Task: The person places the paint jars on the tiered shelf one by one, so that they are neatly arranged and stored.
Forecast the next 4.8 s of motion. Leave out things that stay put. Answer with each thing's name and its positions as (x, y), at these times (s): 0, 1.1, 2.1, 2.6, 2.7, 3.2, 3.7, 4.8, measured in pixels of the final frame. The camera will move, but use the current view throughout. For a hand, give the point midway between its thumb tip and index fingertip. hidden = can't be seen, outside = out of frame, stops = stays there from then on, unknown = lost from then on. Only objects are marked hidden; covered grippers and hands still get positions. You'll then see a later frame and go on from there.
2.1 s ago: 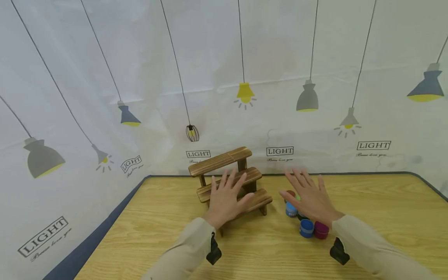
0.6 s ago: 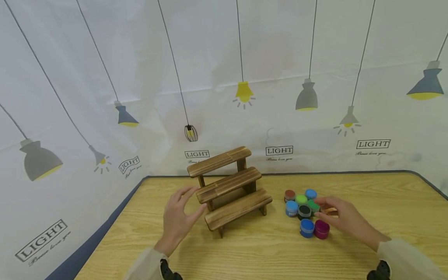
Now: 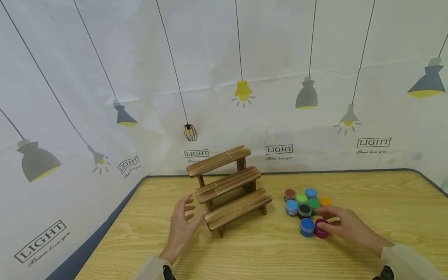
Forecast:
magenta paint jar: (321, 229) (322, 228) (322, 228) (322, 227) (323, 226) (322, 216) (310, 201) (242, 187)
left hand: (202, 200) (213, 210) stops
right hand: (311, 214) (311, 223) (311, 223) (311, 222) (312, 221) (313, 211) (301, 196) (238, 185)

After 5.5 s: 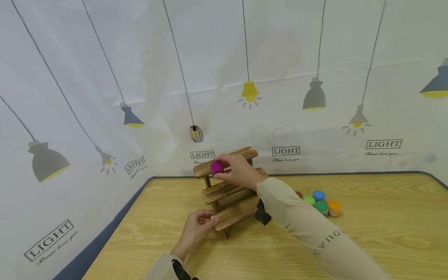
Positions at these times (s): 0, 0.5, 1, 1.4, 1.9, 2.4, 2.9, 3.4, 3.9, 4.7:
magenta paint jar: (217, 169) (212, 164) (209, 164) stops
right hand: (215, 168) (210, 162) (208, 163) (207, 163) (206, 162) (206, 161) (213, 153) (229, 153) (261, 172) (319, 190)

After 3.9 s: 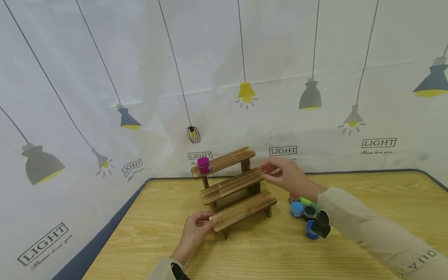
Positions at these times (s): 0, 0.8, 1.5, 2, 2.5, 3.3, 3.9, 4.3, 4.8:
orange paint jar: (331, 207) (331, 207) (331, 207) (331, 206) (332, 206) (333, 205) (328, 199) (314, 196) (287, 190)
right hand: (259, 172) (316, 189) (324, 197) (324, 199) (323, 203) (324, 201) (319, 194) (306, 191) (281, 187)

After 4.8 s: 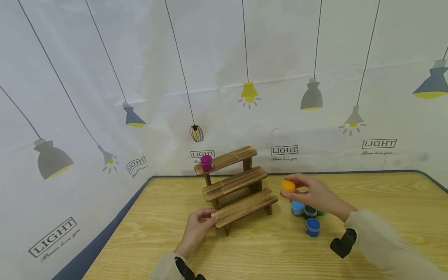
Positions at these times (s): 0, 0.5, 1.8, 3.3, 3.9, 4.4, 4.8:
orange paint jar: (288, 187) (263, 182) (230, 156) (225, 156) stops
right hand: (282, 185) (259, 178) (228, 155) (224, 154) (223, 152) (229, 149) (243, 151)

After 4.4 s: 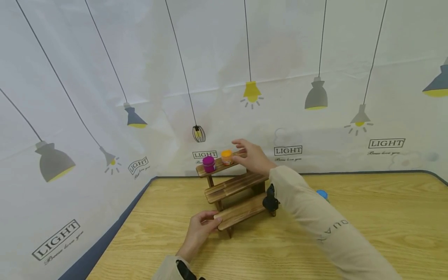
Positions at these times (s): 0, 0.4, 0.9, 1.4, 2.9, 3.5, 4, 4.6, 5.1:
right hand: (232, 149) (245, 152) (272, 167) (304, 181) (318, 202) (318, 203) (320, 203) stops

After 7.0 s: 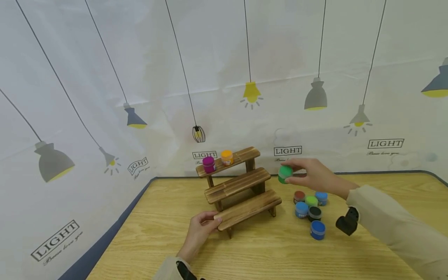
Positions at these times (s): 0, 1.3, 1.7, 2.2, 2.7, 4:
dark green paint jar: (285, 174) (251, 149) (246, 150) (244, 151) stops
right hand: (280, 170) (249, 146) (245, 148) (244, 150) (243, 150) (254, 148)

